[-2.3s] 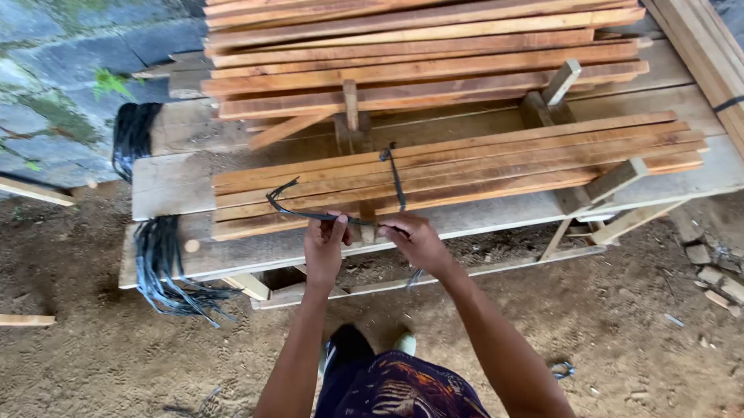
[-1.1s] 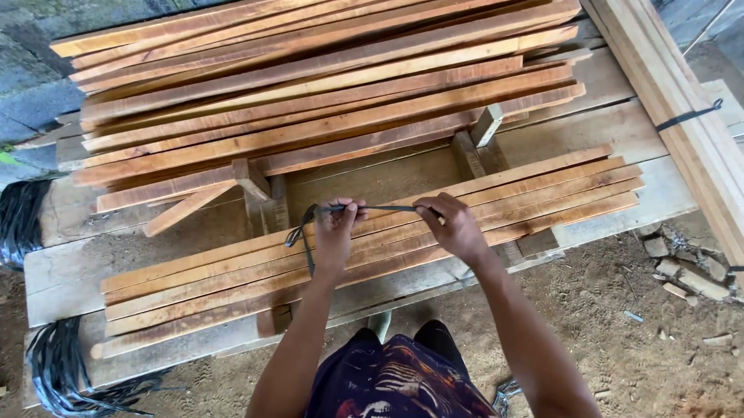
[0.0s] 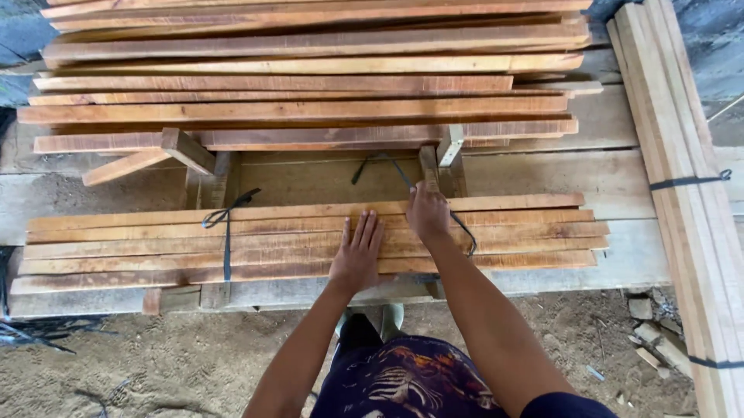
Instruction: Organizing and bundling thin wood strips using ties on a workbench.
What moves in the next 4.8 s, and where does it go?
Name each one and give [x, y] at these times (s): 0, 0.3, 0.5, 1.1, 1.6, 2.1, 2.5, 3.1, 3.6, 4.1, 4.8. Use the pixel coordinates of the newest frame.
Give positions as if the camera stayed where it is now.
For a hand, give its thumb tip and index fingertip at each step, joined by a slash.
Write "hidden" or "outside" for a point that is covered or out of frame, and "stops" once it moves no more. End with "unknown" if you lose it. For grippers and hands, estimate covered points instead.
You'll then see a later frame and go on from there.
black tie strap: [418, 195] [420, 193] [415, 194] [407, 189] [403, 181] [411, 175] [435, 276] [433, 263] [448, 264] [410, 229] [409, 230]
left hand: [392, 278]/[382, 222] [390, 280]/[381, 221] [388, 280]/[381, 222] [395, 293]/[399, 277] [411, 253]/[406, 245] [410, 256]/[406, 246] [416, 269]/[429, 264] [424, 304]/[428, 294] [435, 306]/[446, 297] [408, 191]/[418, 187] [397, 184]/[406, 179]
right hand: [414, 191]/[418, 192] [414, 190]/[420, 191] [411, 192]/[415, 192] [410, 193]/[410, 189] [409, 185]/[408, 183] [410, 177]/[410, 174] [421, 183]/[419, 179] [439, 293]/[432, 286] [441, 232]/[431, 230] [417, 191]/[411, 194] [421, 193]/[422, 190]

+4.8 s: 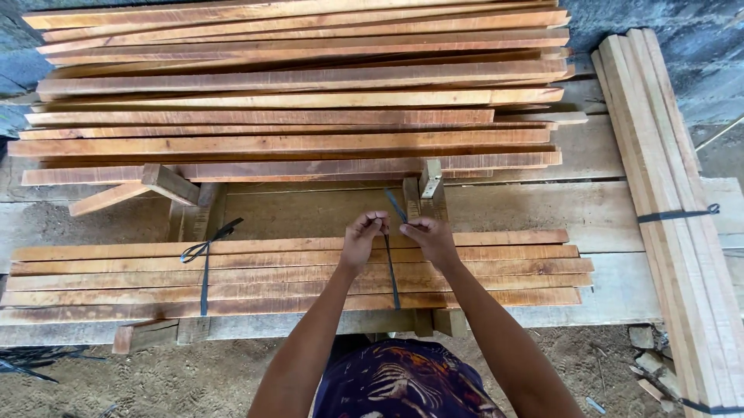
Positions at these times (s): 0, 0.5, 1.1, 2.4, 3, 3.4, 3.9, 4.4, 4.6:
black tie strap: [391, 265] [402, 268] [405, 272] [403, 287] [405, 280] stops
left hand: [378, 219]/[387, 213] [403, 209]/[410, 207] [404, 238]/[397, 251] [407, 261]/[405, 264] [402, 250]/[399, 244] [400, 242]/[399, 241] [405, 247]/[405, 244] [402, 246]/[401, 244] [393, 253]/[387, 264]
right hand: [402, 228]/[404, 224] [401, 238]/[401, 236] [400, 231]/[399, 229] [418, 260]/[411, 253] [415, 249]/[404, 246] [416, 254]/[406, 248] [402, 239]/[415, 241] stops

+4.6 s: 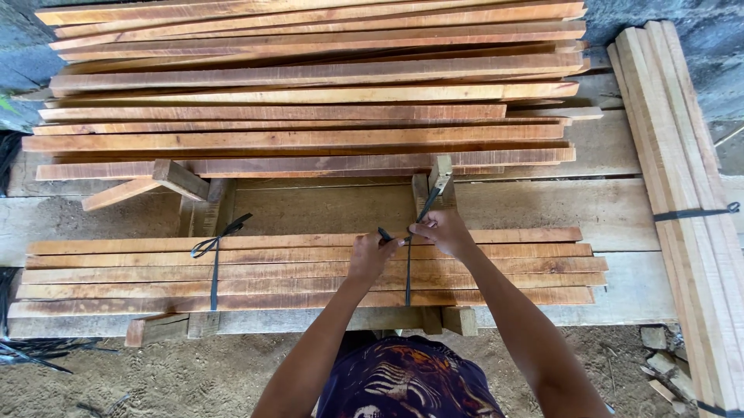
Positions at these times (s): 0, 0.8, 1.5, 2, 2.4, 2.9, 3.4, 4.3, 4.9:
black tie strap: [409, 267] [405, 263] [405, 256] [414, 258] [412, 258] [411, 259] [411, 252] [398, 256] [397, 245]
left hand: [398, 241]/[392, 253] [396, 234]/[394, 242] [393, 212]/[400, 215] [416, 209]/[416, 226] [401, 221]/[415, 238] [404, 224]/[412, 238] [402, 199]/[408, 214] [390, 216]/[394, 235] [384, 195]/[378, 213]
right hand: [411, 229]/[419, 230] [401, 221]/[408, 218] [415, 195]/[410, 201] [424, 178]/[426, 189] [412, 177]/[411, 191] [385, 188]/[391, 199] [393, 174]/[396, 191] [372, 189]/[377, 202] [391, 164]/[392, 181]

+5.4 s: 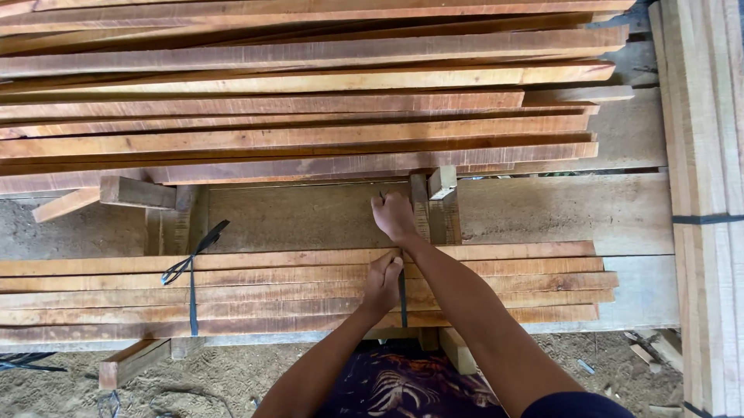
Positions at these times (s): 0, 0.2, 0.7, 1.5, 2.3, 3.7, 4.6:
left hand: [396, 254]/[401, 274] [401, 260]/[403, 282] [401, 244]/[393, 262] [385, 216]/[385, 228] [406, 247]/[405, 260] [411, 252]/[408, 245] [414, 258]/[412, 252]
right hand: [378, 199]/[383, 216] [379, 204]/[384, 221] [409, 185]/[406, 207] [408, 283]/[397, 261] [409, 281]/[400, 257] [432, 283]/[411, 261] [409, 227]/[414, 198]

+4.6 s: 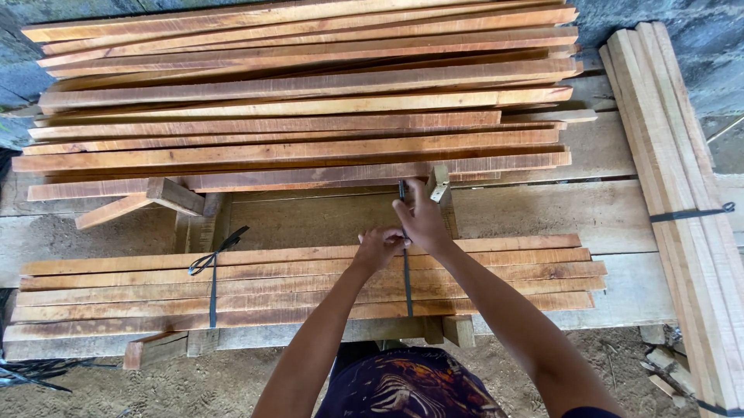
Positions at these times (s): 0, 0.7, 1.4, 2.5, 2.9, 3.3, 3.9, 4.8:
left hand: [407, 241]/[406, 238] [402, 248]/[399, 241] [404, 248]/[395, 229] [401, 240]/[390, 237] [402, 241]/[390, 238] [400, 242]/[399, 238] [398, 239]/[395, 239] [394, 244]/[389, 249]
right hand: [400, 203]/[404, 180] [408, 238]/[403, 234] [408, 244]/[406, 232] [402, 244]/[403, 243] [410, 241]/[406, 244] [403, 237]/[404, 241] [404, 238]/[403, 238] [400, 219]/[409, 238]

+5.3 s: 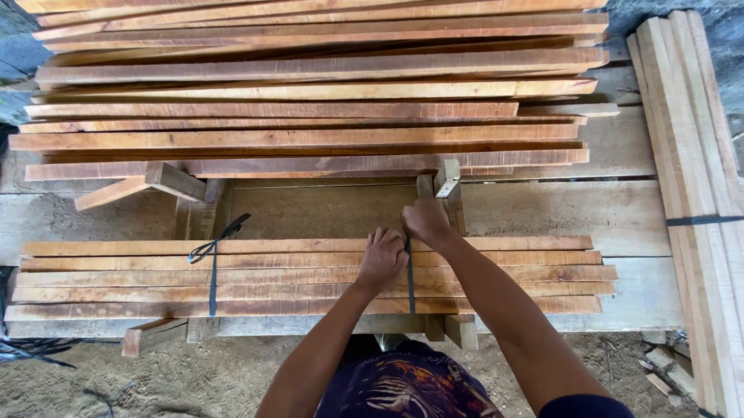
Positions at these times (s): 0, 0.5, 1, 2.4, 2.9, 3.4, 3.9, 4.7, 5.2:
bundle of thin wood strips: [314, 276] [314, 276] [314, 276] [319, 280] [322, 274] [319, 276] [304, 271] [304, 225] [304, 223]
black tie strap: [410, 275] [410, 276] [412, 278] [412, 263] [420, 254] [419, 253] [409, 247] [415, 239] [419, 234]
left hand: [403, 251]/[399, 258] [410, 243]/[398, 252] [405, 243]/[401, 256] [259, 306]/[244, 269] [239, 305]/[255, 267] [231, 312]/[252, 271] [207, 302]/[241, 262] [216, 243]/[210, 203] [297, 234]/[292, 200]
right hand: [405, 215]/[418, 224] [414, 217]/[420, 225] [411, 219]/[414, 223] [377, 310]/[405, 270] [413, 307]/[401, 269] [416, 310]/[401, 271] [413, 292]/[399, 257] [403, 245]/[412, 202] [316, 233]/[311, 206]

